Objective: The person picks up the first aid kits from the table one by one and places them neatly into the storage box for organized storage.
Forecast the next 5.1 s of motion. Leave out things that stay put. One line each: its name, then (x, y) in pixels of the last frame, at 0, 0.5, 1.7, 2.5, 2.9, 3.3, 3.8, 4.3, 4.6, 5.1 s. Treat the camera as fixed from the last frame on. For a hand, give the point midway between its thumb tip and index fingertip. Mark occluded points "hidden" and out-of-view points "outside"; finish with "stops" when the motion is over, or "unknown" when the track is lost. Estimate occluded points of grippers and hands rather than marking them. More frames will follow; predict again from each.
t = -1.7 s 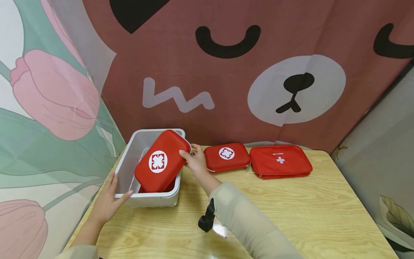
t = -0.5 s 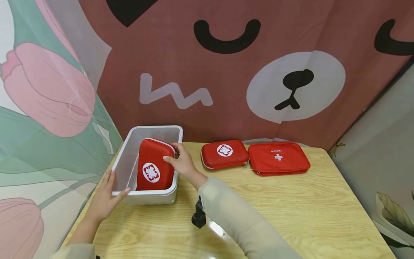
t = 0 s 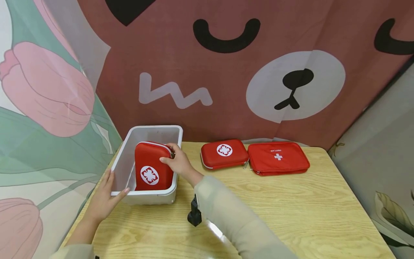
right hand: (164, 152) (164, 149) (166, 149) (174, 150) (187, 149) (195, 151) (208, 162) (220, 167) (227, 167) (233, 166)

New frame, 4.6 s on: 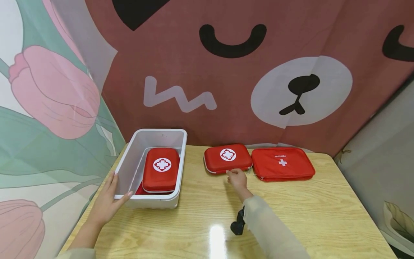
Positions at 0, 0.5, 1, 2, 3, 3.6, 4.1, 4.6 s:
red hard first aid case with round emblem: (228, 158) (228, 158) (228, 158) (228, 158) (228, 158) (227, 162) (230, 166) (223, 161)
right hand: (230, 172) (237, 170) (242, 167) (236, 164) (235, 163) (239, 165) (242, 167) (235, 161)

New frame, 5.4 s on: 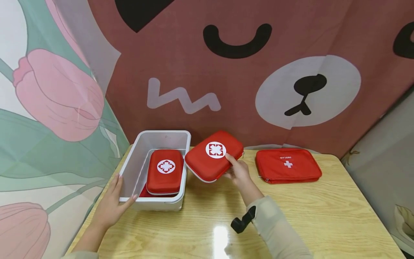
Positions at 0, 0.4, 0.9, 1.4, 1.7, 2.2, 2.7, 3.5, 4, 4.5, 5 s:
red hard first aid case with round emblem: (214, 156) (205, 156) (194, 157) (185, 158) (181, 157) (174, 156) (169, 157) (160, 161) (155, 168) stops
right hand: (228, 157) (220, 156) (212, 158) (203, 158) (199, 156) (191, 155) (186, 155) (174, 157) (168, 162) (168, 164) (166, 171)

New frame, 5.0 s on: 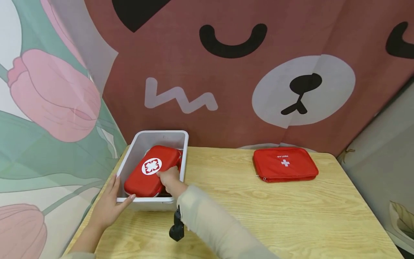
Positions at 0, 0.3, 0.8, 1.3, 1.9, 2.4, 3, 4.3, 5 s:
right hand: (164, 171) (166, 174) (168, 169) (179, 162) (199, 163) (215, 170) (233, 177) (267, 179) (273, 177)

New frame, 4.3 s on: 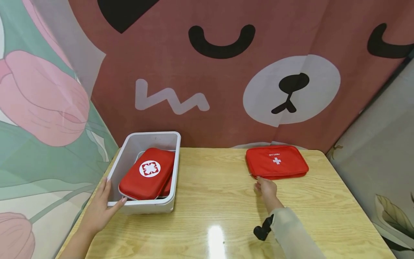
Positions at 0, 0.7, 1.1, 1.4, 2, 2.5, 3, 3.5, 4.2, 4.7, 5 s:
red soft first aid pouch with white cross: (277, 162) (277, 162) (277, 162) (276, 161) (275, 162) (275, 163) (276, 163) (273, 163) (254, 163) (237, 162) (225, 160)
right hand: (259, 177) (265, 176) (269, 174) (269, 174) (268, 178) (271, 177) (279, 176) (279, 173) (260, 175) (245, 174) (235, 172)

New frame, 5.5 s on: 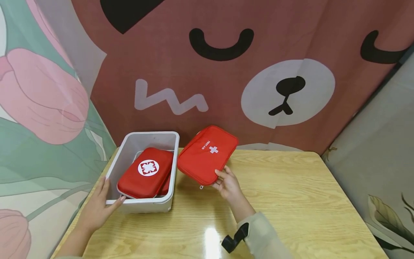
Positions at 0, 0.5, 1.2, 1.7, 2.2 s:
red soft first aid pouch with white cross: (207, 155) (193, 154) (173, 155) (161, 157) hidden
right hand: (218, 167) (204, 165) (185, 165) (174, 165) unknown

